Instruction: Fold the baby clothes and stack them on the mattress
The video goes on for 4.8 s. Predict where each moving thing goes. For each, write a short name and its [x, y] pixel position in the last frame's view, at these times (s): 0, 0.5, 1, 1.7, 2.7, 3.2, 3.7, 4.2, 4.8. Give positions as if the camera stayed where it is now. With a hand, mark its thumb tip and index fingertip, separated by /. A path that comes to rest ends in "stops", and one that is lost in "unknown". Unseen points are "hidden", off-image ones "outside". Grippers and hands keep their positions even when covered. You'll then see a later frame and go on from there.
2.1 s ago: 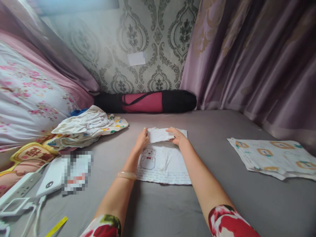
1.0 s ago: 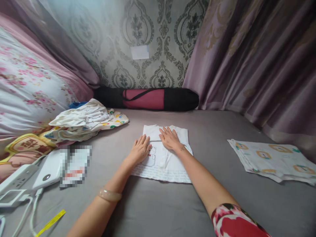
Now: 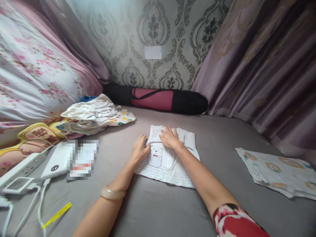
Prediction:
right hand: [159, 135]/[161, 130] [148, 133]/[150, 127] [160, 128]/[162, 123] [174, 138]/[176, 132] [180, 158]/[180, 148] [178, 135]/[177, 133] [171, 134]/[175, 129] [168, 133]/[170, 129] [160, 133]/[162, 128]

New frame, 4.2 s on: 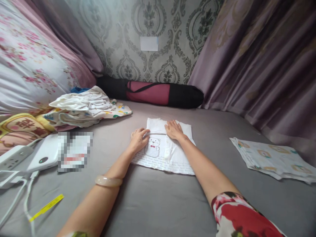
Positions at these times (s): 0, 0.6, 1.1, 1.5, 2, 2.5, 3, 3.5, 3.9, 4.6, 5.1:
left hand: [148, 136]/[150, 132] [149, 135]/[150, 132] [143, 133]/[145, 126] [148, 134]/[149, 129] [147, 135]/[149, 131] [147, 135]/[149, 131] [147, 135]/[149, 131] [147, 135]/[149, 131] [147, 135]/[144, 126] [143, 136]/[144, 128] [141, 143]/[138, 136]
right hand: [166, 125]/[167, 122] [158, 125]/[159, 120] [144, 124]/[146, 119] [163, 124]/[167, 119] [168, 135]/[171, 127] [165, 157]/[172, 146] [159, 187]/[164, 166] unknown

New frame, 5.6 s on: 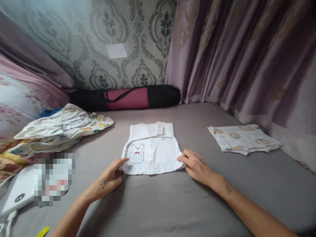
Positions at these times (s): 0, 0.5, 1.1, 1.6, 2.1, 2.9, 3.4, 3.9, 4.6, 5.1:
white baby shirt with bear pocket: [152, 149] [152, 148] [154, 162] [153, 143] stops
left hand: [121, 175]/[130, 160] [122, 168]/[134, 163] [114, 185]/[128, 177] [129, 139]/[132, 137] [137, 133]/[134, 135] [138, 139]/[144, 135] [147, 137]/[146, 137] [145, 137]/[147, 137] [151, 133]/[149, 133] [151, 131]/[152, 131]
right hand: [189, 163]/[178, 162] [184, 161]/[170, 159] [201, 175]/[181, 173] [178, 135]/[173, 132] [168, 130]/[170, 131] [165, 157]/[164, 156] [160, 142]/[162, 143] [162, 143]/[161, 142] [154, 130]/[151, 132] [171, 151]/[163, 154]

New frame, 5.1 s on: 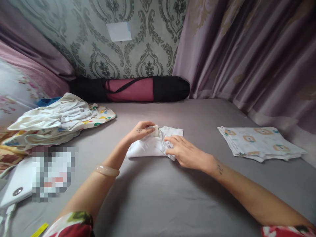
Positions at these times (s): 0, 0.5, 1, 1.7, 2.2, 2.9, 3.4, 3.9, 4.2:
left hand: [156, 129]/[156, 129] [139, 138]/[146, 136] [136, 133]/[136, 133] [133, 130]/[132, 131] [145, 133]/[146, 129] [155, 138]/[153, 131] [148, 139]/[146, 132] stops
right hand: [177, 153]/[168, 156] [180, 151]/[179, 149] [184, 134]/[183, 129] [182, 130]/[183, 130] [171, 133]/[170, 126] [157, 140]/[155, 131] [150, 141]/[149, 132] [157, 138]/[160, 128] [157, 139]/[160, 130]

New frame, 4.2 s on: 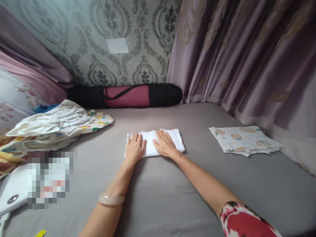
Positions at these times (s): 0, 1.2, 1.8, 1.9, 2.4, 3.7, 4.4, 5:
left hand: [145, 141]/[141, 135] [137, 142]/[132, 135] [134, 140]/[130, 136] [133, 140]/[130, 135] [132, 139]/[130, 135] [96, 136]/[89, 128] [120, 138]/[118, 135] [119, 136]/[119, 136]
right hand: [154, 140]/[156, 132] [168, 139]/[171, 131] [167, 138]/[171, 131] [167, 138]/[171, 130] [165, 136]/[168, 130] [144, 143]/[148, 134] [134, 142]/[139, 134] [124, 146]/[127, 136]

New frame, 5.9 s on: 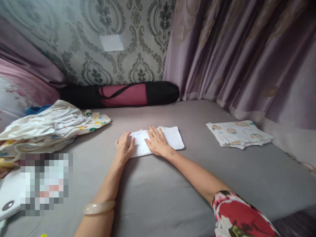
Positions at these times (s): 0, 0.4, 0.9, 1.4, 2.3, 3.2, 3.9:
white baby shirt with bear pocket: [154, 142] [154, 142] [154, 142] [156, 141] [167, 140] [161, 149] [162, 148]
left hand: [133, 139]/[132, 133] [139, 144]/[138, 137] [139, 139]/[138, 135] [138, 135]/[137, 133] [134, 141]/[140, 139] [143, 152]/[143, 144] [138, 153]/[138, 145]
right hand: [145, 140]/[147, 131] [146, 140]/[148, 131] [163, 133]/[165, 127] [170, 131]/[168, 128] [189, 135]/[183, 134] [172, 141]/[173, 133] [162, 143]/[162, 134]

